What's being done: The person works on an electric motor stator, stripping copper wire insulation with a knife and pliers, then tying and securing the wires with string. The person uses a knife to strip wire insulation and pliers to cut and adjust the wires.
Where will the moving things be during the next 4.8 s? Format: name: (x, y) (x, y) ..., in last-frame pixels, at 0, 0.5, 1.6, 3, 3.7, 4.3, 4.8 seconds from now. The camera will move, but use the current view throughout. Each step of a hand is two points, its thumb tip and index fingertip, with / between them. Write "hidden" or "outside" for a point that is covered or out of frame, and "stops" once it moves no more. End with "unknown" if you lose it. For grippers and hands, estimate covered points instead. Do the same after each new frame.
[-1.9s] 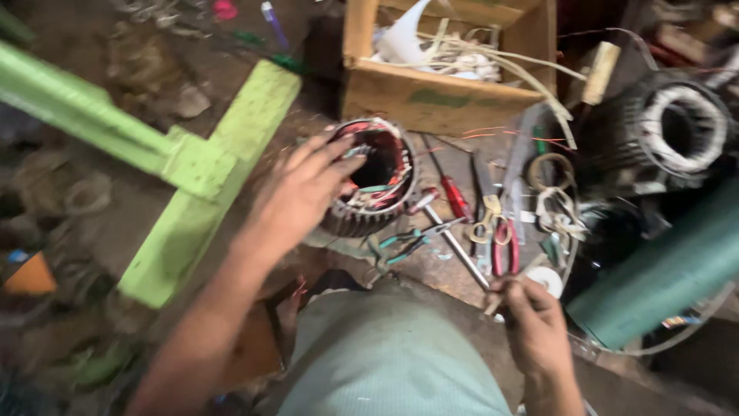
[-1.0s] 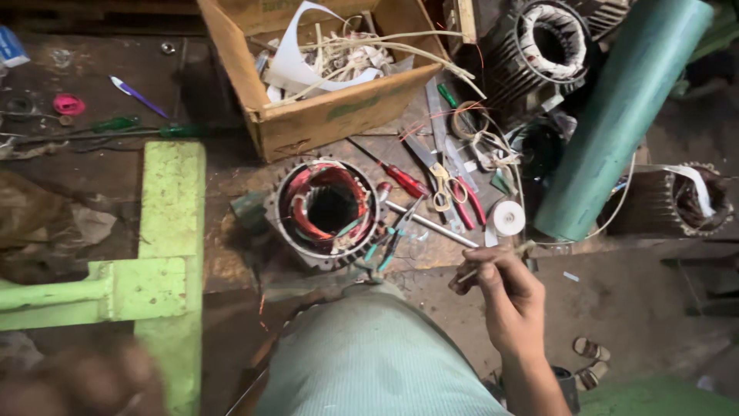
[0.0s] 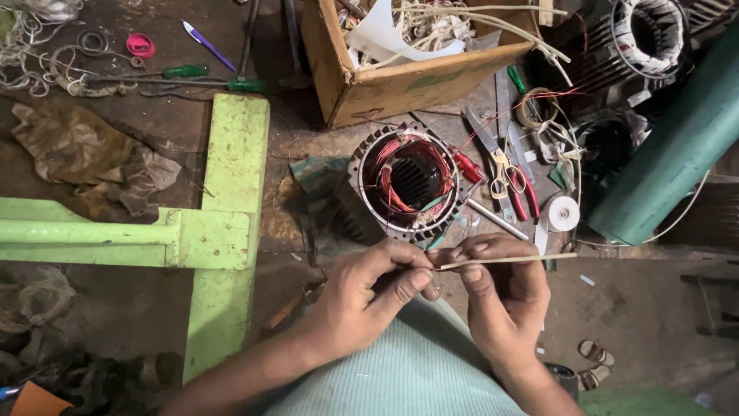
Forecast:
cream insulation sleeve: (508, 260) (517, 274) (533, 306) (468, 295) (391, 214) (328, 170) (337, 171)
left hand: (425, 279)/(424, 268) (430, 286)/(431, 274) (449, 306)/(441, 290) (414, 279)/(429, 267) (390, 204)/(383, 202) (313, 173)/(299, 173) (328, 243)/(320, 251)
right hand: (470, 268)/(482, 254) (479, 277)/(490, 264) (492, 292)/(504, 286) (463, 295)/(472, 279) (445, 401)/(462, 400) (487, 296)/(488, 280) (484, 133)/(495, 133)

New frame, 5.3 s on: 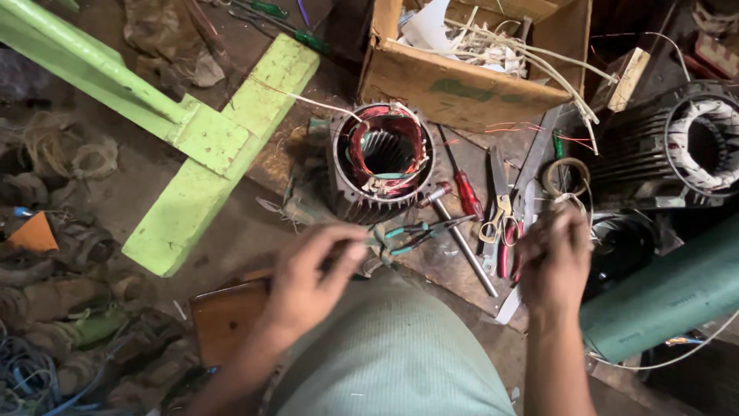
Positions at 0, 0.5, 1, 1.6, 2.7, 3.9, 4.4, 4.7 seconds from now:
short cream insulation sleeve: hidden (434, 276) (435, 289) (417, 252) (461, 210) (518, 218) (496, 261) (486, 280)
long cream insulation sleeve: hidden hidden hidden hidden hidden (633, 335) (535, 217) (534, 208)
brass-handled scissors: (502, 209) (502, 209) (502, 209) (502, 209) (502, 209) (490, 216) (476, 285) (481, 286)
left hand: (360, 247)/(356, 232) (409, 269)/(410, 252) (395, 279)/(401, 269) (386, 267)/(389, 259) (434, 249)/(444, 232) (498, 244)/(494, 226) (483, 205)/(480, 192) (472, 206)/(473, 192)
right hand: (557, 216)/(553, 214) (446, 299)/(445, 283) (499, 294)/(497, 282) (578, 256)/(586, 242) (481, 235)/(489, 230) (478, 224)/(483, 229) (461, 295)/(465, 300) (468, 284)/(466, 296)

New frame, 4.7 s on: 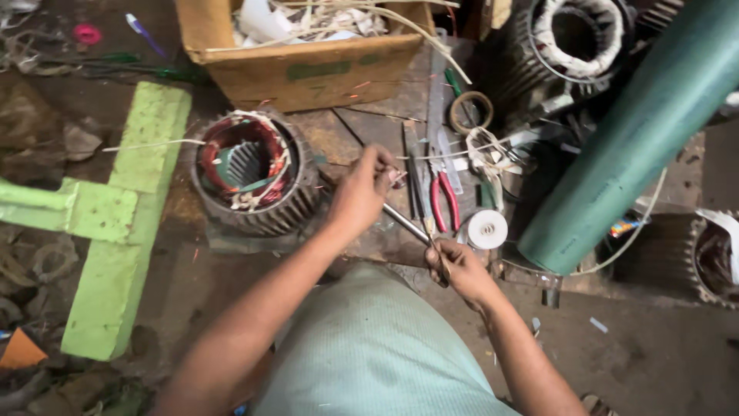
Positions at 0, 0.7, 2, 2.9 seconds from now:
short cream insulation sleeve: (411, 245) (424, 276) (377, 250) (387, 258)
long cream insulation sleeve: (448, 155) (461, 80) stops
brass-handled scissors: (435, 245) (424, 174) stops
left hand: (394, 175)/(389, 161) (362, 254)/(375, 231) (288, 260)/(284, 240) (289, 274)/(307, 262)
right hand: (425, 247)/(429, 259) (429, 293)/(419, 287) (347, 273)/(360, 223) (375, 263)/(388, 249)

